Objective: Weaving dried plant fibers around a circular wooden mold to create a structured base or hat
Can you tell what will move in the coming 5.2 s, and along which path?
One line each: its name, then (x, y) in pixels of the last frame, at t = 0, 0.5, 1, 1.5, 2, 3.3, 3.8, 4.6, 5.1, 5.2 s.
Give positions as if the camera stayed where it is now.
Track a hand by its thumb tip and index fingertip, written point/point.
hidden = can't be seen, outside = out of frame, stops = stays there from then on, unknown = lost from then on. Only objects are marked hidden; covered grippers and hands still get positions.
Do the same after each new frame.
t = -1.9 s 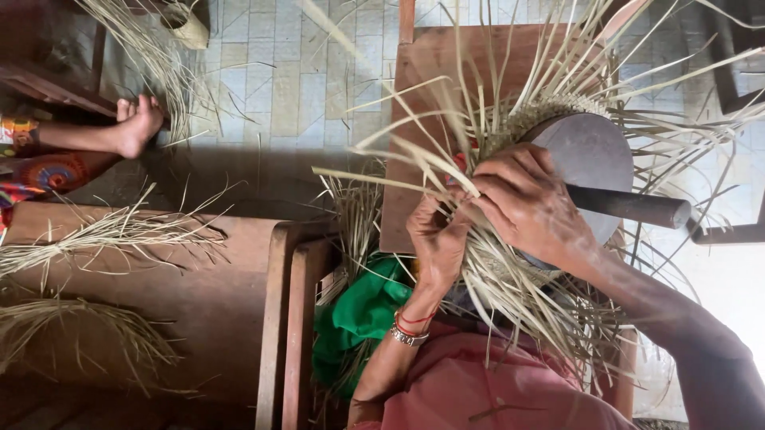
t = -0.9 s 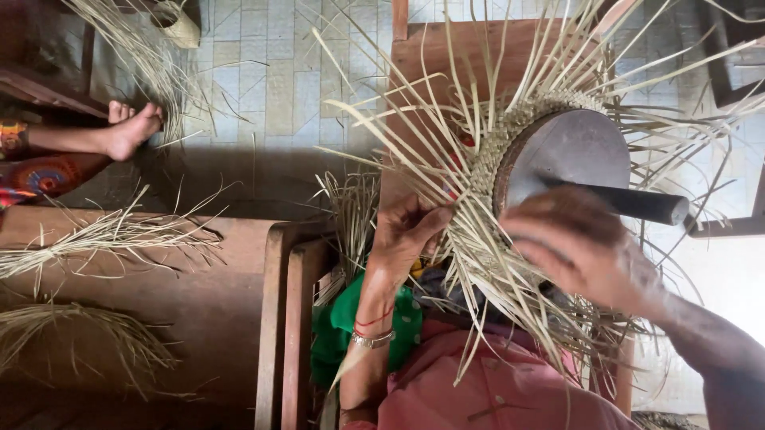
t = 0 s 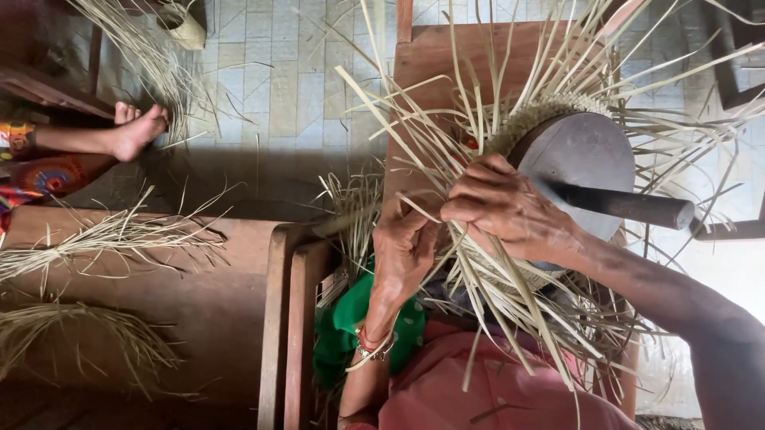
round wooden mold with woven fiber basket: (567, 185) (566, 183) (567, 183) (567, 184) (566, 181) (567, 183) (567, 181) (566, 209) stops
single dried fiber strip: hidden hidden hidden hidden hidden hidden hidden (376, 184) (403, 276) (400, 281)
left hand: (432, 210)/(448, 206) (445, 220)/(451, 218) (452, 223)/(453, 217) (452, 209)/(457, 212) (458, 201)/(470, 215) (469, 181)/(476, 190) (474, 190)/(477, 207) (410, 161)/(428, 172) (437, 238)/(433, 229) (429, 245)/(427, 237)
right hand: (460, 214)/(452, 213) (461, 205)/(457, 198) (463, 199)/(459, 197) (465, 195)/(468, 198) (469, 198)/(477, 196) (476, 186)/(478, 176) (488, 246)/(477, 260) (504, 392)/(487, 356) (486, 336)/(479, 322) (477, 342)/(473, 330)

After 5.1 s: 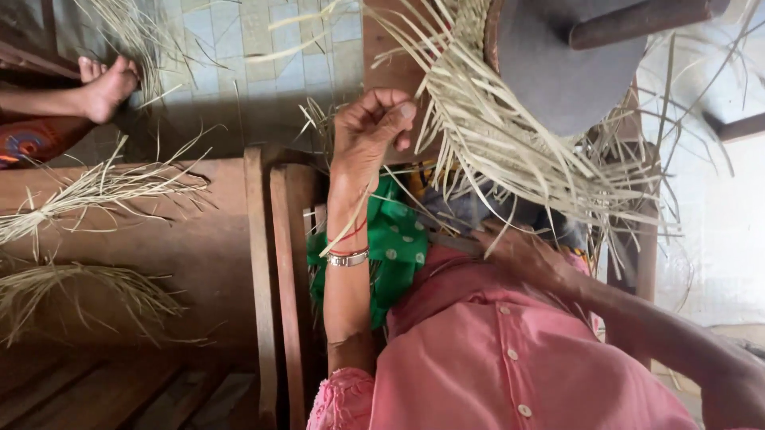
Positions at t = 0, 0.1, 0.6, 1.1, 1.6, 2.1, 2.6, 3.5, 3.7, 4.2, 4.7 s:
round wooden mold with woven fiber basket: (559, 60) (559, 60) (559, 60) (559, 60) (559, 60) (559, 60) (559, 60) (559, 60) (559, 60) (559, 60) (570, 45)
knife with purple handle: (464, 245) (464, 246) (469, 257) (445, 235) (436, 221) (418, 183) (423, 181) (491, 257) stops
single dried fiber strip: (382, 161) (380, 169) (379, 189) (375, 197) (377, 198) (395, 195) (395, 189) (453, 266) (475, 277) (443, 81) (422, 58)
left hand: (416, 108)/(412, 103) (408, 120)/(406, 114) (398, 152)/(398, 154) (388, 164)/(385, 168) (382, 169)/(381, 165) (393, 175)/(398, 176) (384, 173)/(390, 172) (442, 235)/(433, 229) (430, 246)/(420, 237) (363, 186)/(367, 186) (413, 100)/(413, 106)
right hand: (488, 249)/(480, 237) (480, 256)/(475, 244) (480, 265)/(476, 258) (441, 236)/(435, 241) (413, 203)/(412, 211) (402, 169)/(408, 187) (405, 161)/(417, 189) (445, 270)/(444, 283) (503, 298)/(491, 304) (497, 59)/(488, 63) (458, 62)/(461, 67)

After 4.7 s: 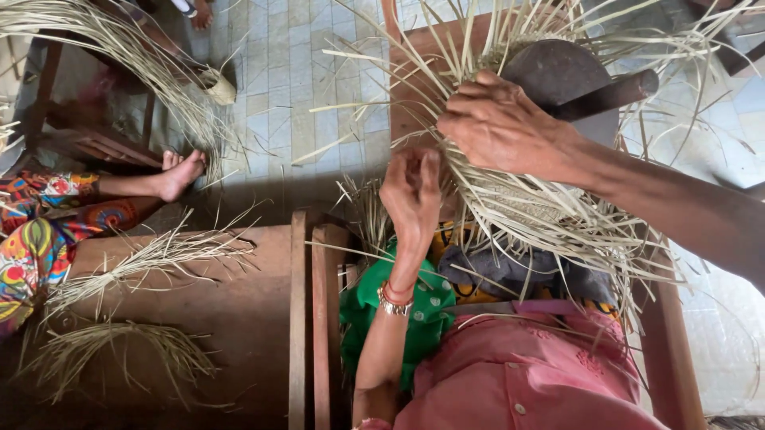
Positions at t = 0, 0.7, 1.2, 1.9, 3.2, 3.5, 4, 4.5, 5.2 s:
left hand: (429, 159)/(430, 165) (439, 142)/(438, 155) (439, 139)/(441, 157) (435, 138)/(445, 152) (453, 134)/(451, 144) (449, 130)/(435, 154) (447, 136)/(451, 149) (451, 122)/(457, 129) (450, 132)/(452, 133)
right hand: (463, 133)/(466, 136) (475, 122)/(468, 95) (461, 157)/(447, 144) (469, 147)/(448, 143) (451, 135)/(444, 121) (452, 127)/(440, 117) (476, 120)/(460, 126) (446, 115)/(453, 113) (462, 105)/(468, 110)

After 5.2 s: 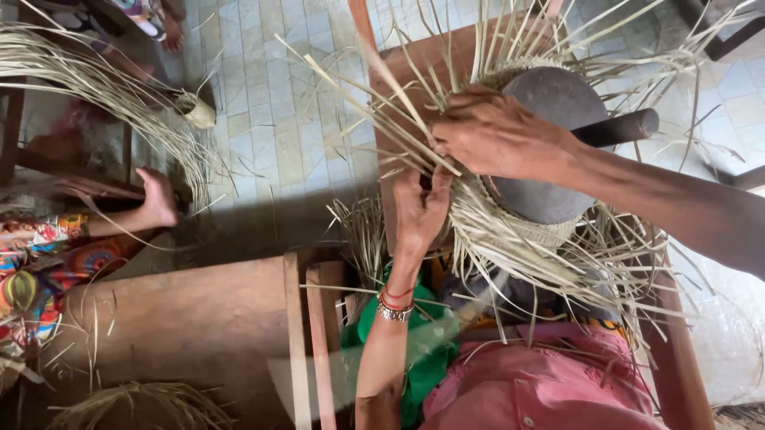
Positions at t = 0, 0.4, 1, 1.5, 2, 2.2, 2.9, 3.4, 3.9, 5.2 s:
round wooden mold with woven fiber basket: (543, 146) (536, 137) (548, 133) (543, 135) (530, 143) (530, 138) (525, 141) stops
left hand: (440, 167)/(443, 166) (442, 155)/(423, 189) (462, 145)/(452, 150) (461, 181)/(456, 219) (454, 190)/(440, 208) (456, 200)/(447, 204) (446, 202)/(442, 193) (444, 194)/(440, 188) (449, 202)/(441, 212) (418, 218)/(436, 217)
right hand: (451, 141)/(458, 147) (507, 251)/(492, 240) (671, 68)/(637, 101) (636, 80)/(624, 126) (498, 147)/(490, 150) (459, 213)/(453, 230) (447, 195)/(440, 182) (448, 198)/(458, 189) (446, 277)/(434, 269) (442, 220)/(414, 203)

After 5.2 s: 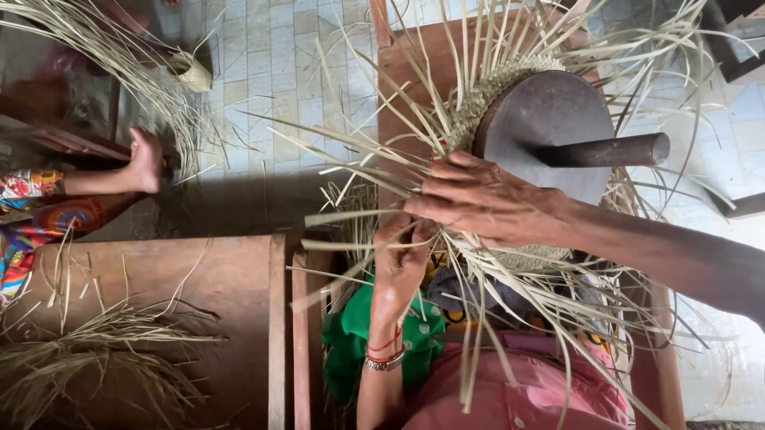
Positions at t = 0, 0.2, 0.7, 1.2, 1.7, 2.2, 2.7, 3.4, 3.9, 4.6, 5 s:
left hand: (419, 219)/(437, 221) (424, 219)/(435, 222) (428, 209)/(440, 227) (429, 217)/(439, 229) (433, 205)/(440, 205) (440, 205)/(442, 203) (439, 197)/(451, 213) (439, 194)/(453, 207) (452, 187)/(456, 194) (459, 189)/(456, 180) (462, 190)/(449, 186)
right hand: (443, 223)/(416, 203) (450, 229)/(424, 209) (446, 222)/(442, 218) (443, 217)/(442, 208) (441, 203)/(445, 196) (438, 195)/(446, 195) (462, 189)/(466, 184) (465, 197)/(462, 194) (447, 178)/(453, 173) (449, 177)/(449, 177) (439, 170)/(429, 168)

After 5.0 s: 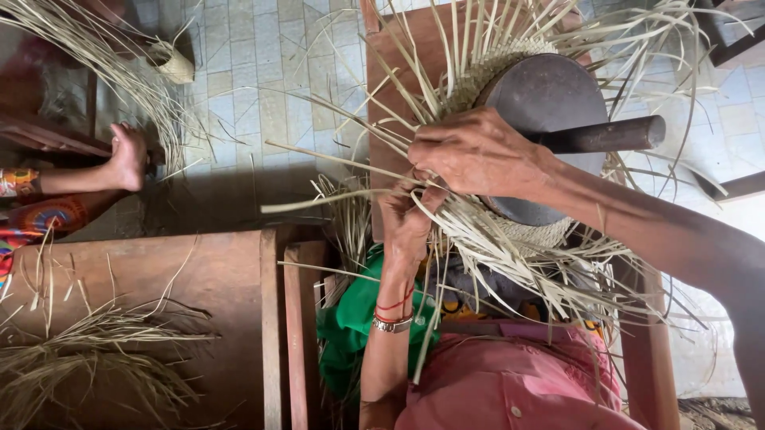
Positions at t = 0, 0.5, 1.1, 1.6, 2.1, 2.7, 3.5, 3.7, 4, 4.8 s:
left hand: (454, 180)/(440, 177) (434, 205)/(443, 195) (446, 188)/(434, 175) (440, 182)/(437, 177) (438, 183)/(425, 207) (443, 167)/(451, 183) (442, 175)/(430, 174) (444, 182)/(444, 185) (433, 188)/(437, 196) (447, 169)/(450, 169)
right hand: (430, 160)/(420, 159) (465, 212)/(454, 230) (441, 175)/(431, 165) (445, 175)/(448, 168) (445, 172)/(439, 166) (445, 210)/(450, 201) (426, 309)/(414, 310) (450, 275)/(436, 259) (448, 172)/(445, 178) (427, 171)/(436, 168)

